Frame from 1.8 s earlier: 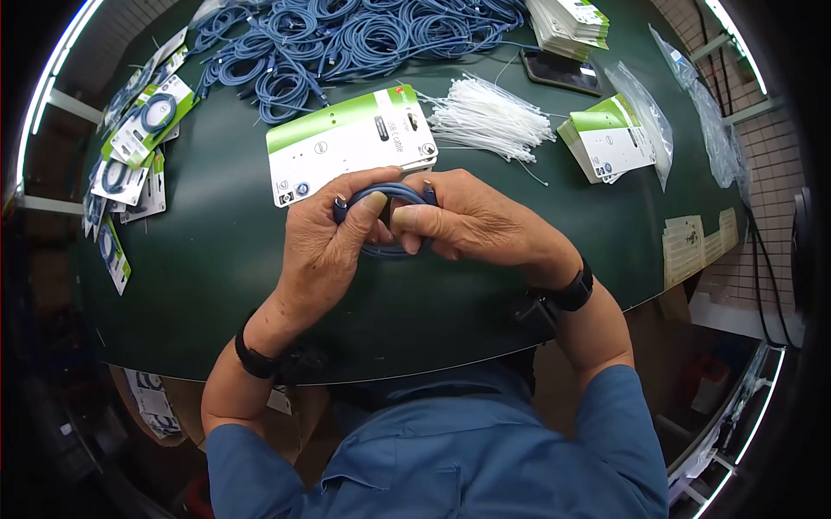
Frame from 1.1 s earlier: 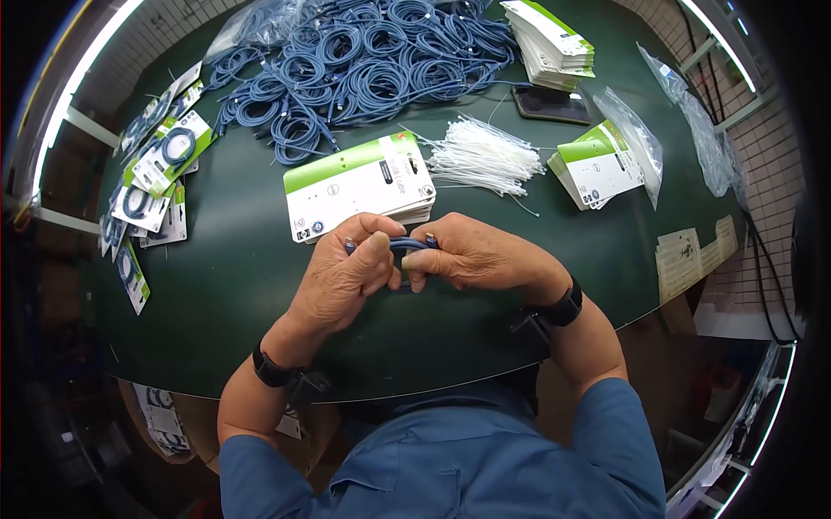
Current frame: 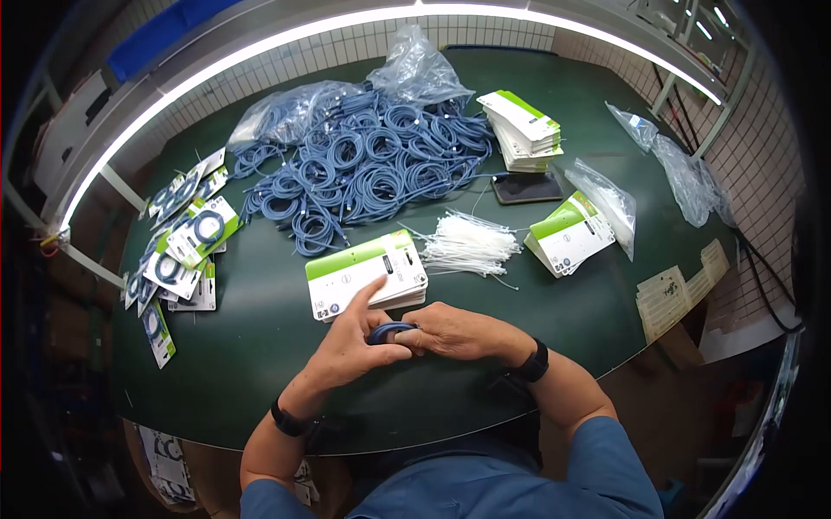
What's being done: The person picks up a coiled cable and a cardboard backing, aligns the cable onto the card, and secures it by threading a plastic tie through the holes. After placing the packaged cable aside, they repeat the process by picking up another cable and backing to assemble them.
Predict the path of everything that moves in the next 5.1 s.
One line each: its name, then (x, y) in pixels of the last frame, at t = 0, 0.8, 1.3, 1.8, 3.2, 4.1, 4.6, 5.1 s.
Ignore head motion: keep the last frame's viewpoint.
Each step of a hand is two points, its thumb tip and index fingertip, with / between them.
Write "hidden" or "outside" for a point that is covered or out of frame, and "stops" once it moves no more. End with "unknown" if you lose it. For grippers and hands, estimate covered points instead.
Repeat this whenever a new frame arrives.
coiled blue USB cable: (393, 335) (404, 285) (404, 296) (390, 294) (412, 313) (430, 261) (430, 261) (415, 278)
green and white backing card: (365, 272) (365, 272) (365, 272) (365, 272) (365, 272) (365, 272) (372, 271) (390, 348)
left hand: (410, 363)/(403, 302) (438, 335)/(434, 284) (418, 335)/(421, 319) (408, 340)/(413, 327) (408, 353)/(422, 341) (379, 309)/(370, 252) (368, 317)/(357, 246) (361, 365)/(367, 351)
right hand: (396, 338)/(409, 344) (415, 279)/(411, 275) (414, 285)/(403, 268) (417, 341)/(404, 315) (432, 350)/(427, 329) (443, 295)/(441, 282) (439, 292)/(440, 280) (432, 316)/(432, 299)

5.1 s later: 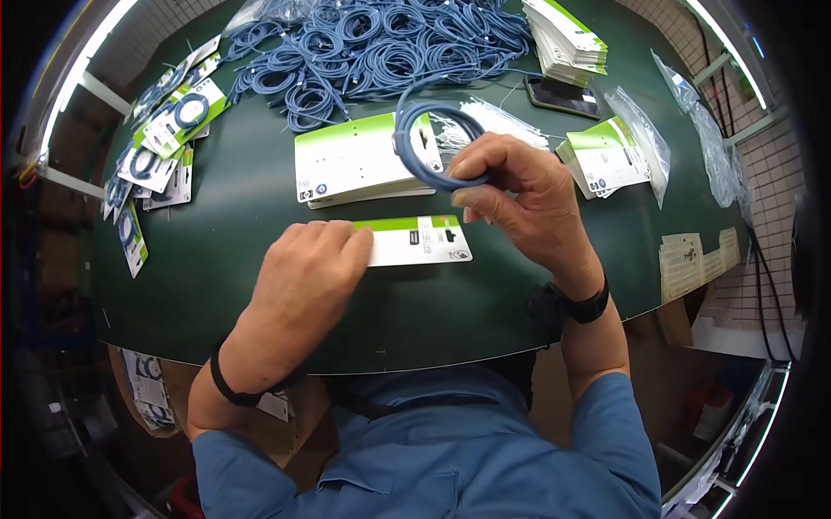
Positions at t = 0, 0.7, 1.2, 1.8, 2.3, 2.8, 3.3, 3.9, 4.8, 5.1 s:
coiled blue USB cable: (439, 145) (443, 164) (436, 186) (401, 189) (407, 163) (397, 172) (396, 178) (394, 176) (339, 151) (328, 146)
green and white backing card: (390, 243) (396, 233) (393, 253) (396, 205) (399, 178) (391, 182) (391, 191) (388, 185) (354, 164) (347, 159)
left hand: (349, 263)/(360, 243) (395, 248)/(395, 241) (385, 247)/(418, 255) (382, 246)/(401, 223) (390, 210)/(406, 183) (385, 174)/(380, 142) (385, 176)/(380, 158) (380, 180)/(377, 161) (330, 152)/(325, 136) (315, 145)/(307, 129)
right hand: (455, 200)/(459, 176) (433, 211)/(437, 196) (436, 238)/(435, 225) (427, 257)/(420, 232) (427, 222)/(421, 197) (409, 230)/(404, 208) (405, 233)/(399, 210) (398, 233)/(397, 211) (492, 154)/(495, 145) (484, 161)/(488, 156)

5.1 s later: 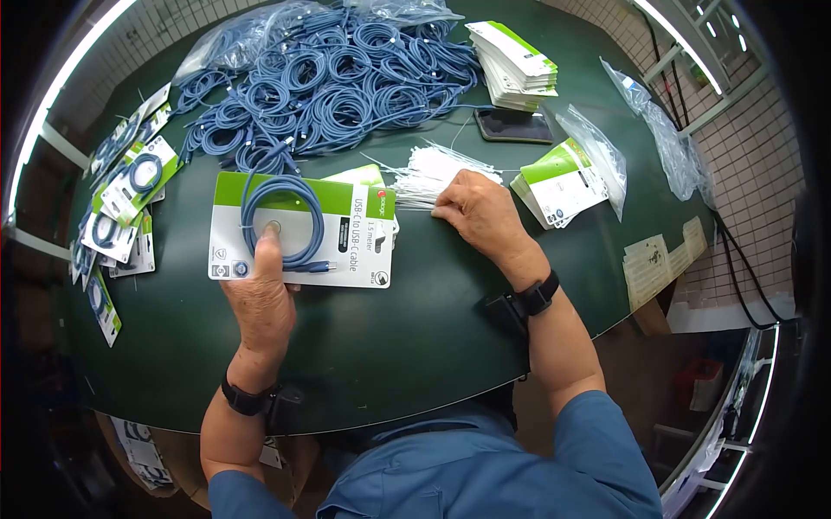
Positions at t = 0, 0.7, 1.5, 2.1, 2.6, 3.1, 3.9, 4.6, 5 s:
coiled blue USB cable: (283, 223) (319, 256) (451, 344) (454, 342) (457, 342) (480, 381) (498, 405) stops
green and white backing card: (303, 230) (329, 261) (409, 345) (408, 341) (409, 341) (418, 357) (425, 385) stops
white plastic zip tie: hidden (452, 183) (441, 199) (432, 204) (427, 192) (434, 226) (443, 338) (430, 308) (424, 340)
left hand: (270, 226)/(259, 206) (299, 261)/(281, 234) (392, 357)/(398, 334) (393, 351)/(403, 328) (393, 347)/(410, 326) (394, 364)/(420, 346) (407, 383)/(434, 372) (395, 385)/(430, 375) (399, 383)/(429, 373)
right hand: (440, 211)/(443, 205) (453, 184)/(458, 185) (434, 218)/(433, 211) (434, 198)/(433, 211) (431, 203)/(425, 212) (431, 234)/(431, 228) (426, 347)/(419, 338) (413, 332)/(410, 322) (415, 347)/(413, 339)

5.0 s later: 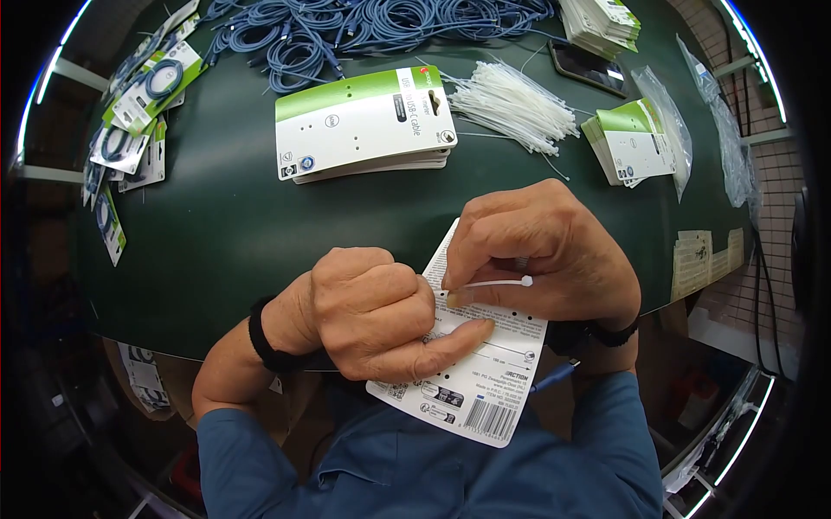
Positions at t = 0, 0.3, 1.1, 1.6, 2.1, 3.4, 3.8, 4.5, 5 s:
coiled blue USB cable: (549, 378) (556, 369) (408, 67) (428, 87) (420, 89) (438, 93) (446, 89) (464, 87) (467, 90)
green and white backing card: (465, 335) (471, 333) (427, 77) (422, 89) (421, 92) (439, 99) (445, 96) stops
white plastic zip tie: (480, 284) (480, 269) hidden hidden hidden (434, 210) (434, 199) (454, 210) (456, 226)
left hand: (432, 332)/(477, 329) (447, 319)/(489, 305) (392, 71)/(364, 61) (401, 112)/(376, 70) (405, 91)/(397, 94) (420, 125)/(411, 95) (419, 114)/(407, 94) (432, 114)/(418, 92) (435, 113)/(408, 86)
right hand: (465, 291)/(467, 281) (470, 292)/(468, 279) (452, 212)/(450, 216) (424, 238)/(421, 250) (456, 160)/(462, 154) (446, 183)/(442, 178) (454, 171)/(447, 158) (462, 169)/(462, 161) (461, 183)/(463, 173)

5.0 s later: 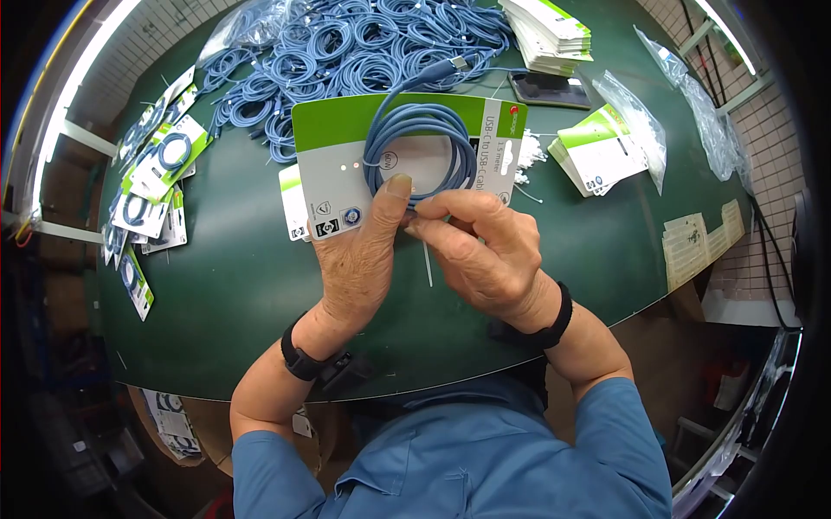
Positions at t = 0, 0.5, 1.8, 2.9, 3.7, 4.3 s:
coiled blue USB cable: (419, 156) (409, 151) (417, 160) (432, 173) stops
green and white backing card: (408, 161) (406, 156) (413, 162) (425, 173) stops
white plastic zip tie: (427, 262) (415, 272) (429, 270) (430, 222) (436, 238) (435, 240)
left hand: (397, 180)/(376, 160) (387, 175)/(376, 151) (391, 185)/(371, 159) (415, 192)/(408, 178) (412, 194)/(395, 168) (417, 197)/(401, 173)
right hand: (429, 228)/(424, 222) (419, 258)/(415, 254) (415, 240)/(425, 241) (449, 207)/(429, 195) (452, 262)/(437, 252) (447, 230)/(440, 232)

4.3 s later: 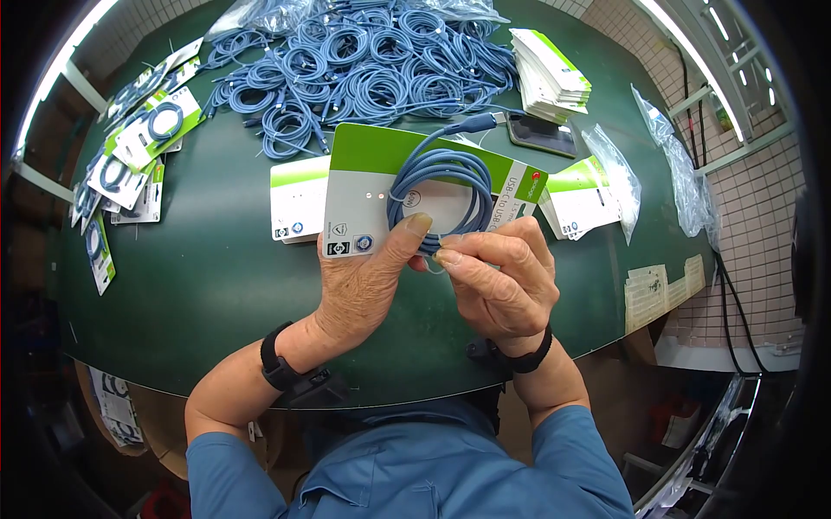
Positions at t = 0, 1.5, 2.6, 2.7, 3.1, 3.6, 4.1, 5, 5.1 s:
coiled blue USB cable: (440, 200) (438, 197) (453, 229) (457, 236) (463, 252) (438, 231) (442, 247) (405, 209) (411, 210)
green and white backing card: (428, 195) (431, 200) (446, 224) (449, 230) (456, 243) (443, 232) (448, 245) (420, 203) (420, 206)
white plastic zip tie: (435, 263) (421, 257) (434, 270) (430, 274) (425, 286) (425, 267) hidden hidden hidden
left hand: (422, 219)/(407, 194) (417, 221)/(411, 208) (435, 237)/(407, 187) (439, 245)/(410, 190) (444, 257)/(412, 193) (433, 246)/(408, 186) (441, 263)/(435, 220) (413, 229)/(389, 181) (413, 228)/(385, 178)
right hand: (444, 255)/(445, 257) (441, 251)/(435, 246) (501, 236)/(460, 207) (474, 252)/(443, 223) (482, 268)/(462, 243) (454, 241)/(436, 214) (440, 221)/(438, 222) (515, 198)/(503, 189) (486, 201)/(489, 191)

